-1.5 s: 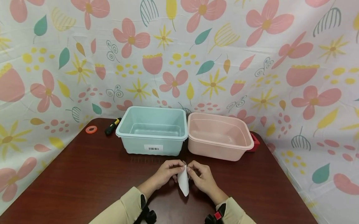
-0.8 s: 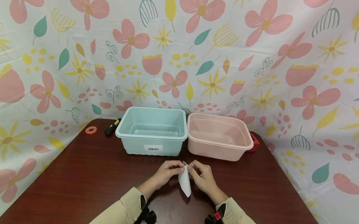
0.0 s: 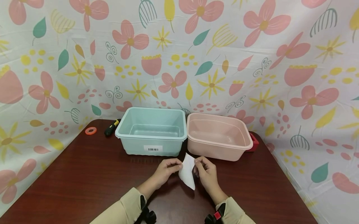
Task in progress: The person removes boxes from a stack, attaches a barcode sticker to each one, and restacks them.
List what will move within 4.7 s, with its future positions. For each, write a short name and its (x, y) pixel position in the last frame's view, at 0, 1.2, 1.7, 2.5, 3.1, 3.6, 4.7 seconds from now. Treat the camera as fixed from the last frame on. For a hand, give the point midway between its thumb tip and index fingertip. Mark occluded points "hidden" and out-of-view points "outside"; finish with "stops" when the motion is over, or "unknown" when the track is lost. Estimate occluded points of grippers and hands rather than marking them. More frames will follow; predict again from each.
white barcode sticker: (188, 166) (183, 176) (187, 168) (198, 159) (208, 156) (198, 160) (187, 161)
white sticker backing paper: (187, 177) (182, 183) (185, 178) (188, 173) (188, 171) (186, 178) (186, 181)
right hand: (199, 163) (193, 170) (199, 164) (213, 158) (223, 158) (213, 160) (194, 167)

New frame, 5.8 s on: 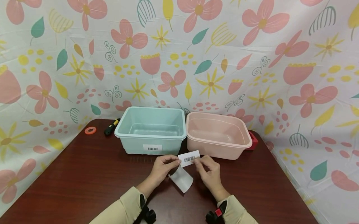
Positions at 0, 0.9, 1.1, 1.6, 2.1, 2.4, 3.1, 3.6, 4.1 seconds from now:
white barcode sticker: (189, 159) (190, 161) (190, 160) (199, 162) (211, 159) (214, 158) (214, 155) stops
left hand: (186, 161) (186, 161) (187, 161) (196, 161) (208, 158) (212, 156) (212, 153) stops
right hand: (200, 162) (206, 158) (206, 159) (214, 162) (227, 161) (229, 160) (229, 157) stops

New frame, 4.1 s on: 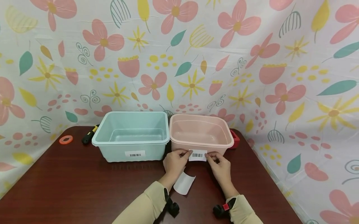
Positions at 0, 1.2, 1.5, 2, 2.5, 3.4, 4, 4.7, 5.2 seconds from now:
left hand: (196, 152) (195, 155) (196, 157) (196, 157) (196, 156) (195, 157) (191, 149) (94, 116) (101, 127)
right hand: (212, 155) (213, 155) (213, 156) (211, 159) (210, 160) (210, 159) (214, 157) (233, 134) (244, 125)

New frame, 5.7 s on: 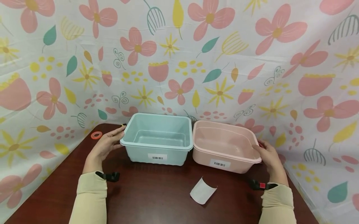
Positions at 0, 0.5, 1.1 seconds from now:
right hand: (260, 142) (268, 134) unknown

